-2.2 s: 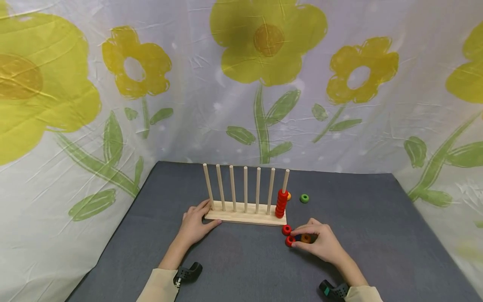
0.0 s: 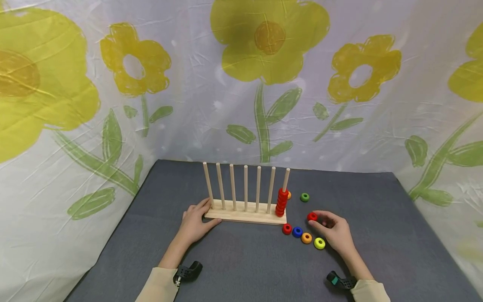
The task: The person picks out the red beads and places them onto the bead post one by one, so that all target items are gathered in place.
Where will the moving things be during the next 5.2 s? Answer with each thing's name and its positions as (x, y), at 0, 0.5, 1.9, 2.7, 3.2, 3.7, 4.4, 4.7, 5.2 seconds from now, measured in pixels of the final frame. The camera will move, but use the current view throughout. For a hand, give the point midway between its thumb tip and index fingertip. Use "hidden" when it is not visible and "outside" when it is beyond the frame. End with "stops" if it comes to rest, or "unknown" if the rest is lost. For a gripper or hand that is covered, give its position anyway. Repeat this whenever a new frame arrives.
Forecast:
red wooden bead: (312, 217) (312, 214) (312, 189) (312, 175) (307, 169) (304, 165) (295, 164) (291, 164) (290, 166)
right hand: (303, 216) (304, 214) (305, 188) (304, 175) (301, 170) (297, 166) (289, 165) (285, 165) (284, 167)

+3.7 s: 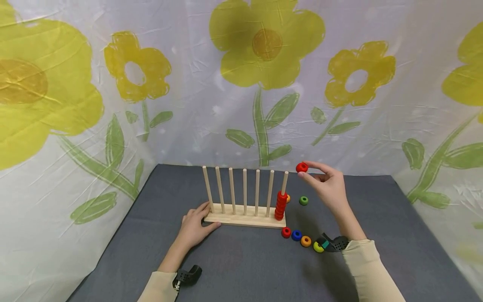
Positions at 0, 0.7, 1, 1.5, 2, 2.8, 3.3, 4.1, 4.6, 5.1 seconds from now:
red wooden bead: (302, 168) (293, 167) (289, 167) (288, 169) (287, 172) (287, 175) (284, 191) stops
right hand: (295, 168) (286, 168) (283, 168) (282, 170) (281, 173) (281, 175) (279, 175) (287, 179) (298, 192) (301, 204)

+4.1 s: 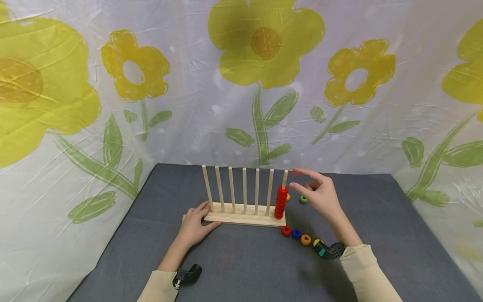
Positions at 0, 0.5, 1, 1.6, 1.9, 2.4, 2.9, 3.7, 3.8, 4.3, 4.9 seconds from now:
red wooden bead: (286, 231) (286, 231) (286, 231) (286, 231) (286, 231) (286, 231) (286, 231) (286, 230) (287, 230) (298, 218) (298, 216)
blue wooden bead: (297, 234) (297, 234) (297, 234) (297, 234) (297, 234) (295, 241) (294, 245) stops
right hand: (285, 178) (296, 191) (299, 203) (294, 211) (289, 217) (284, 225) (281, 229) (280, 230) (280, 229) (291, 218) (291, 216)

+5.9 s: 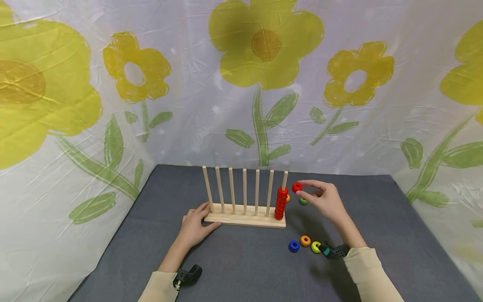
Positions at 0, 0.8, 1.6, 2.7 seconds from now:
red wooden bead: (297, 187) (295, 176) (289, 168) (286, 174)
right hand: (292, 188) (288, 177) (284, 169) (280, 175)

